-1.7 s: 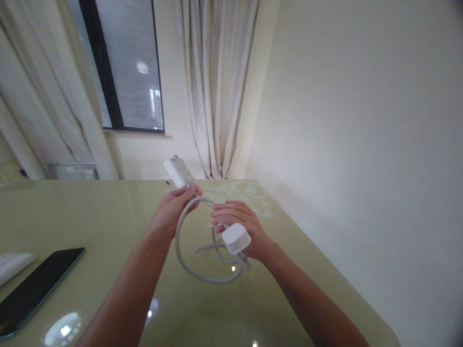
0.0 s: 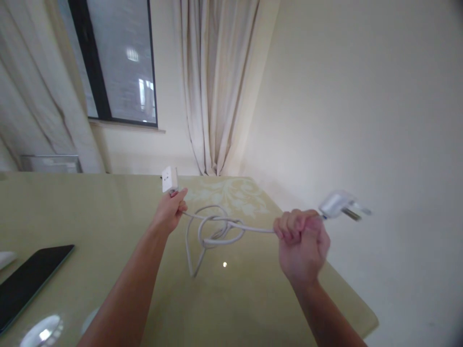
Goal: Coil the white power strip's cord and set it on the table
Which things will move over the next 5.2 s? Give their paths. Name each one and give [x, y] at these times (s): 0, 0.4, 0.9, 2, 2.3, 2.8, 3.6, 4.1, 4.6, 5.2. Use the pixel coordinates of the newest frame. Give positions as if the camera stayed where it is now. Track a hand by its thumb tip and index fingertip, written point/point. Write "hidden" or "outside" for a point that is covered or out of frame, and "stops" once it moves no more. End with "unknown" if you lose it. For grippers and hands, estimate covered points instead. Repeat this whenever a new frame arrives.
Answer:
white power strip with cord: [170, 179] [199, 190] [205, 214] [225, 208] [229, 208] [217, 196] [212, 199] [218, 197] [228, 189] [246, 197]
left hand: [193, 188]/[177, 195] [203, 212]/[192, 210] [199, 234]/[195, 226] [219, 199]/[209, 215] [221, 201]/[209, 216] unknown
right hand: [314, 215]/[298, 232] [251, 175]/[245, 187] [248, 176]/[240, 190] unknown

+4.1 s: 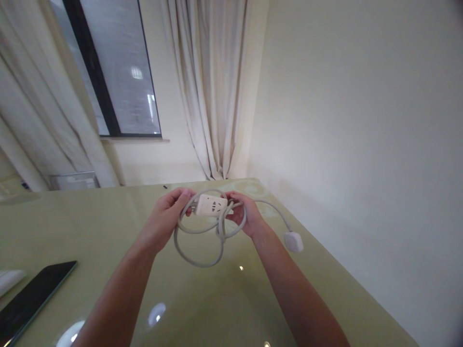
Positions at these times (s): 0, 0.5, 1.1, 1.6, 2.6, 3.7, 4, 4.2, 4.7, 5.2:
white power strip with cord: [211, 205] [220, 196] [241, 203] [224, 214] [220, 230] [222, 232] [223, 226] [219, 232] [219, 242] [210, 231]
left hand: [194, 191]/[196, 201] [198, 199]/[200, 190] [210, 208]/[210, 199] [211, 206]/[212, 199] [207, 218]/[224, 207] [209, 223]/[230, 224] [210, 219]/[226, 213] [205, 216]/[208, 218] [213, 219]/[214, 221] [206, 211]/[198, 215]
right hand: [230, 196]/[226, 195] [244, 186]/[234, 185] [280, 173]/[258, 184] [274, 181]/[264, 185] [263, 184]/[261, 186] [248, 187]/[247, 186] unknown

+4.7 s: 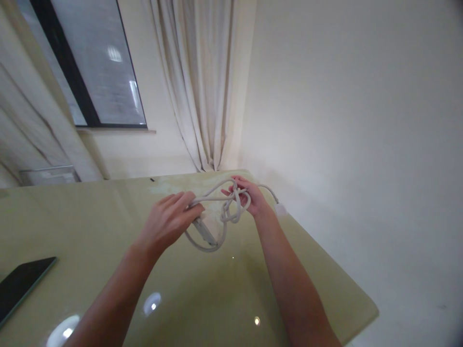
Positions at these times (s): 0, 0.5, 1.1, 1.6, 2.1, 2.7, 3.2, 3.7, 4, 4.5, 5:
white power strip with cord: [206, 229] [198, 220] [186, 222] [184, 219] [193, 225] [159, 195] [116, 179] [168, 174] [181, 232] [230, 238] [199, 264]
left hand: [200, 208]/[201, 210] [193, 201]/[185, 205] [187, 203]/[182, 211] [178, 205]/[181, 205] [189, 205]/[179, 215] [182, 192]/[185, 198] [161, 179]/[186, 193] [177, 198]/[184, 194] [183, 198]/[194, 188] [203, 215]/[210, 213] [206, 264]/[216, 260]
right hand: [233, 180]/[233, 179] [228, 183]/[227, 182] [218, 195]/[202, 185] [211, 213]/[186, 212] [225, 208]/[210, 205] [224, 206]/[210, 199] [231, 184]/[229, 171] [228, 185]/[226, 184] [234, 184]/[232, 181] [238, 181]/[237, 181] [227, 196]/[222, 192]

